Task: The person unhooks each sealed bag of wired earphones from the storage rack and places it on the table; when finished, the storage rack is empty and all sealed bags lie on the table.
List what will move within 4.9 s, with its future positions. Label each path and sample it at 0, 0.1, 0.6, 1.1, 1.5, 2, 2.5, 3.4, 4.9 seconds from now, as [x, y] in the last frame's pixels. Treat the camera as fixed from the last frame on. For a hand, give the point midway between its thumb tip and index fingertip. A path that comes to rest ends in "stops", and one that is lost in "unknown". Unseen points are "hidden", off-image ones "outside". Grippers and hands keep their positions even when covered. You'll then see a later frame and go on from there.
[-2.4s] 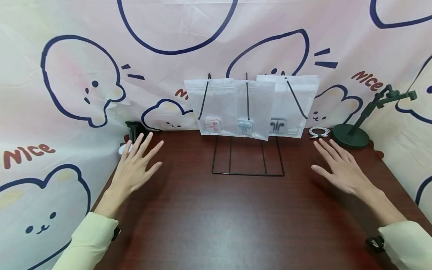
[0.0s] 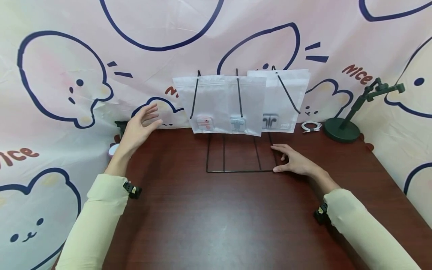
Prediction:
white pouch with pink earphones: [203, 104] [203, 104] [203, 104] [203, 105] [203, 107] [201, 121] [199, 135] [178, 158] [184, 161]
left hand: [156, 112] [158, 107] [168, 85] [175, 81] [174, 88] [170, 100] [164, 113] [144, 135] [160, 136]

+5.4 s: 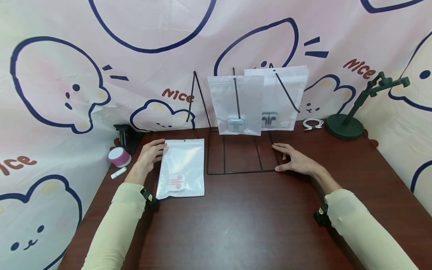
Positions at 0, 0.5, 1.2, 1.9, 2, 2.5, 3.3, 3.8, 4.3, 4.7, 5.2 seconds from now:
white pouch with pink earphones: [182, 168] [192, 173] stops
white pouch with blue earphones: [237, 105] [237, 105] [237, 105] [237, 105] [237, 105] [237, 105] [239, 121] [240, 133] [240, 147] [236, 151] [206, 168]
left hand: [161, 142] [162, 142] [162, 125] [189, 101] [192, 98] [206, 86] [214, 96] [213, 110] [211, 122] [206, 130] [170, 143]

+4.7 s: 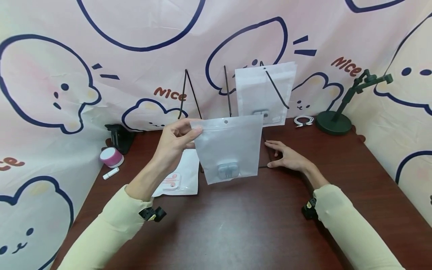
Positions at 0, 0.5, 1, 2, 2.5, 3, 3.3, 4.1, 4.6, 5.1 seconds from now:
white pouch with blue earphones: [228, 149] [199, 165] [159, 164] [137, 164] [128, 163] [139, 163] [144, 166] stops
left hand: [197, 128] [162, 142] [115, 148] unknown

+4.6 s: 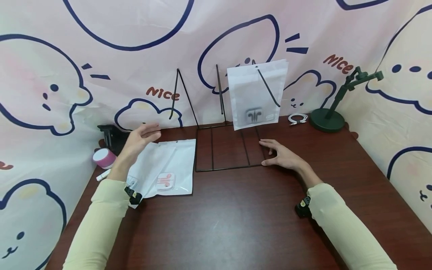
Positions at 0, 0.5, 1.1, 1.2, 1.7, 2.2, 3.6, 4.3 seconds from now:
left hand: [155, 128] [187, 145] [193, 149] stops
right hand: [256, 152] [257, 152] [257, 152] [256, 152] [256, 152] [262, 137] [282, 73] [275, 79]

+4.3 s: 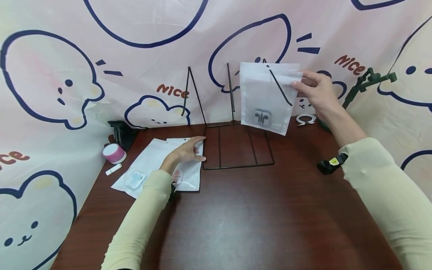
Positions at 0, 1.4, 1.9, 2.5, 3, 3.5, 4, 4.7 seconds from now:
white pouch with gray earphones: [269, 100] [288, 134] [298, 144] [311, 141] [310, 147] [304, 155] [302, 158] [299, 157]
right hand: [286, 78] [314, 111] [323, 115] [332, 114] [326, 119] [319, 124] [316, 128] [314, 125]

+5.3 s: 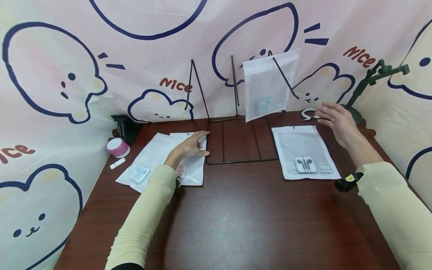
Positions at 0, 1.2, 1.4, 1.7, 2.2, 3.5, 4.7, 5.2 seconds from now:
white pouch with teal earphones: [270, 86] [270, 86] [271, 85] [272, 87] [276, 94] [301, 127] hidden hidden
right hand: [317, 103] [294, 63] [293, 64] [291, 66] [292, 70] [325, 97] unknown

